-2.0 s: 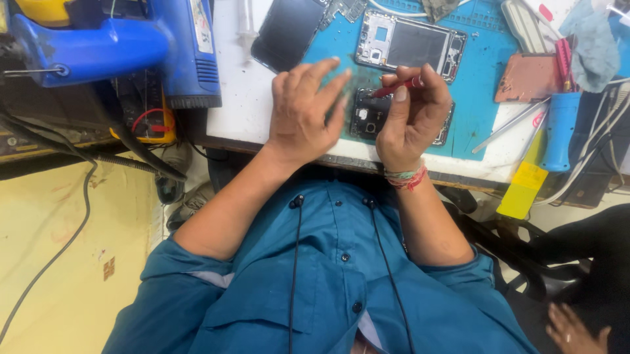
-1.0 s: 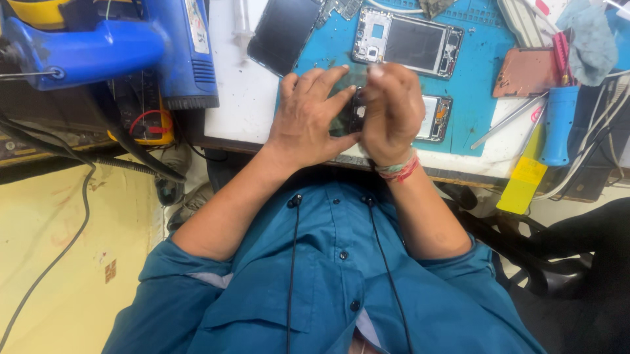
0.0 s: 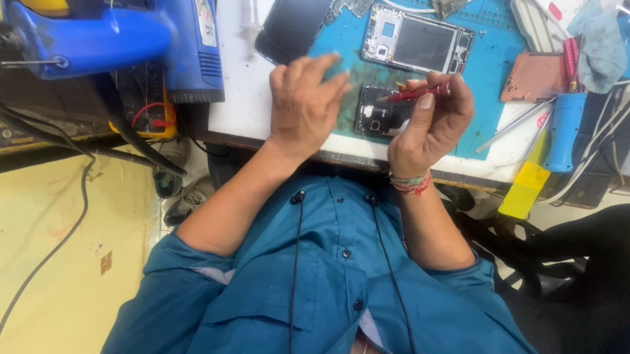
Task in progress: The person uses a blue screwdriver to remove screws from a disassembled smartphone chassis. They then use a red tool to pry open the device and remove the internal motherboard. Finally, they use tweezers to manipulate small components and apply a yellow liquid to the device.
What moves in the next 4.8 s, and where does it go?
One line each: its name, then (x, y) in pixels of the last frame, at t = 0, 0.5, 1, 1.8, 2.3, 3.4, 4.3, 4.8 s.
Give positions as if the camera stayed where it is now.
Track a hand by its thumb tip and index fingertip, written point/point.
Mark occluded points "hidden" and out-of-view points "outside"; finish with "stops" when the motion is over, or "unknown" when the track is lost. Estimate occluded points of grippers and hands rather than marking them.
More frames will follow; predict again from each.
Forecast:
red precision screwdriver: (415, 92) (423, 106) (421, 111) (413, 107) (415, 101) (394, 114) (375, 112) (379, 112)
left hand: (345, 89)/(347, 74) (369, 144)/(373, 73) (367, 142)/(372, 72) (367, 140)/(372, 70) (367, 141)/(371, 72) (345, 124)/(361, 77) (362, 139)/(369, 76) (362, 138)/(372, 76)
right hand: (428, 99)/(455, 78) (431, 115)/(456, 97) (430, 118)/(454, 102) (418, 107)/(422, 89) (417, 107)/(427, 88) (404, 119)/(426, 102) (384, 119)/(382, 105) (382, 117)/(387, 98)

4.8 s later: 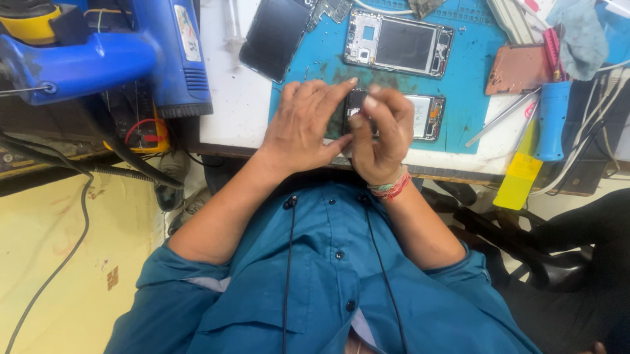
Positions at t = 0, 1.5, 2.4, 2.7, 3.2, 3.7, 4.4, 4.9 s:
red precision screwdriver: (362, 112) (391, 121) (390, 122) (385, 123) (388, 118) (389, 110) (415, 99) (438, 104)
black motherboard cover: (358, 107) (358, 107) (358, 107) (358, 107) (358, 107) (358, 107) (360, 105) (357, 84)
silver phone battery: (415, 116) (415, 116) (415, 116) (415, 116) (415, 116) (415, 116) (415, 116) (399, 113)
left hand: (350, 138)/(353, 77) (349, 141)/(355, 74) (347, 131)/(354, 70) (348, 131)/(354, 70) (349, 131)/(354, 70) (349, 132)/(354, 71) (360, 127)/(354, 62) (355, 121)/(353, 56)
right hand: (366, 117)/(368, 98) (400, 128)/(421, 109) (403, 130)/(423, 115) (376, 131)/(391, 125) (393, 119)/(393, 103) (388, 119)/(399, 101) (390, 111)/(422, 82) (408, 97)/(420, 82)

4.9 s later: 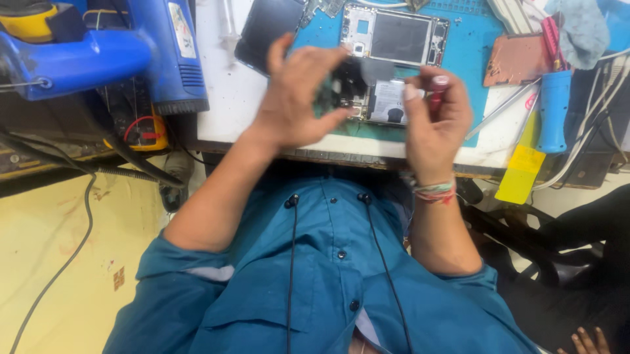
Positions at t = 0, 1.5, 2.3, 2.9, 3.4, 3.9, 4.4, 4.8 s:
red precision screwdriver: (436, 95) (418, 134) (411, 146) (405, 158) (408, 158) (416, 151) (405, 163) (414, 157)
opened smartphone with motherboard: (386, 101) (361, 129) (372, 137) (373, 140) (372, 143) (373, 141) (374, 143) (380, 145)
black motherboard cover: (352, 77) (294, 41) stops
silver phone battery: (393, 102) (358, 144) (363, 154) (364, 157) (364, 160) (363, 158) (366, 160) (371, 161)
left hand: (353, 115)/(348, 49) (306, 94)/(378, 106) (325, 105)/(391, 126) (331, 106)/(392, 133) (334, 113)/(392, 134) (332, 111)/(392, 131) (337, 114)/(390, 137) (344, 116)/(397, 140)
right hand: (406, 89)/(417, 74) (388, 117)/(396, 106) (386, 135)/(387, 124) (389, 144)/(386, 130) (387, 143)/(388, 134) (383, 139)/(390, 130) (390, 148)/(387, 132) (389, 146)/(397, 134)

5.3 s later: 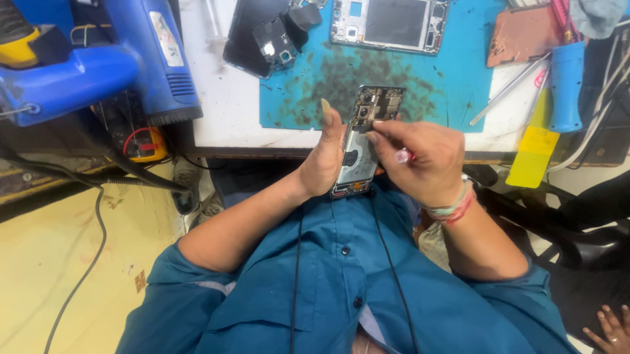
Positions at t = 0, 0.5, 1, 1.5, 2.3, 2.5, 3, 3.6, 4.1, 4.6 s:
red precision screwdriver: (406, 156) (410, 130) (475, 26) stops
opened smartphone with motherboard: (366, 142) (364, 139) (348, 90) (346, 90) (351, 106) (356, 112) (339, 92) (336, 94) stops
silver phone battery: (359, 158) (358, 155) (354, 104) (352, 104) (359, 123) (364, 130) (349, 113) (345, 111) (343, 112) (341, 109)
left hand: (324, 109)/(394, 121) (317, 100)/(392, 119) (293, 76)/(366, 55) (288, 88)/(363, 62) (326, 116)/(369, 68) (328, 118)/(371, 71) (304, 108)/(353, 58) (301, 94)/(344, 50) (302, 91)/(344, 55) (307, 93)/(339, 53)
right hand: (374, 136)/(381, 125) (381, 128)/(390, 124) (352, 134)/(362, 115) (349, 128)/(361, 117) (351, 146)/(372, 128) (350, 150)/(367, 158) (352, 146)/(376, 119) (345, 154)/(365, 125) (360, 133)/(356, 139) (340, 153)/(338, 144)

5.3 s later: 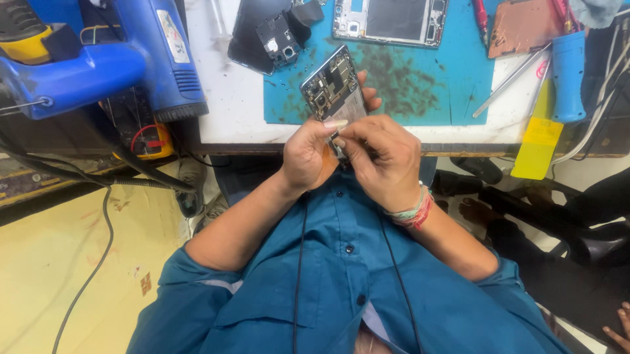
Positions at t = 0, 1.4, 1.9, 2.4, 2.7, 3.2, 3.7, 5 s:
opened smartphone with motherboard: (340, 103) (353, 160) (358, 173) (359, 174) (354, 163) (345, 132) (347, 133) (335, 121)
silver phone battery: (348, 114) (357, 165) (360, 182) (360, 183) (381, 183) (391, 137) (392, 140) hidden
clear plastic adhesive film: hidden hidden hidden hidden (352, 175) (349, 149) (348, 150) (341, 136)
left hand: (331, 123)/(361, 76) (346, 180)/(383, 136) (351, 196)/(387, 155) (350, 197)/(388, 158) (341, 176)/(384, 138) (361, 134)/(369, 114) (354, 134)/(364, 121) (269, 86)/(369, 81)
right hand: (342, 138)/(346, 130) (346, 194)/(355, 198) (348, 203)/(357, 211) (354, 202)/(371, 218) (394, 195)/(404, 209) (384, 141)/(386, 129) (402, 134)/(381, 127) (480, 125)/(496, 112)

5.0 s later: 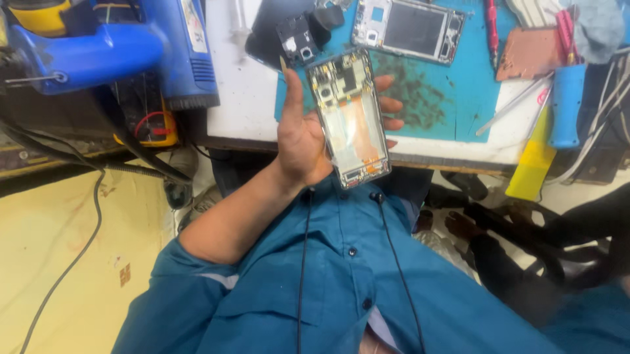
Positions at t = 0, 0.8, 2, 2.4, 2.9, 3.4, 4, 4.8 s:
opened smartphone with motherboard: (349, 119) (346, 116) (353, 101) (354, 85) (309, 57) (319, 91) (342, 125) (347, 137)
clear plastic adhesive film: (354, 135) (348, 130) (345, 128) (350, 149) (416, 145) (523, 41) (485, 39) (486, 38)
left hand: (286, 78)/(386, 80) (296, 74)/(371, 86) (305, 38)/(375, 59) (308, 16)/(392, 52) outside (251, 44)/(356, 57) (290, 77)/(376, 76) (313, 98)/(373, 105)
right hand: (487, 132)/(503, 120) (358, 105)/(369, 108) (356, 131)/(344, 119) (361, 174)/(346, 168) (443, 145)/(437, 150) (530, 79)/(541, 51) (486, 77)/(498, 57) (386, 107)/(383, 89)

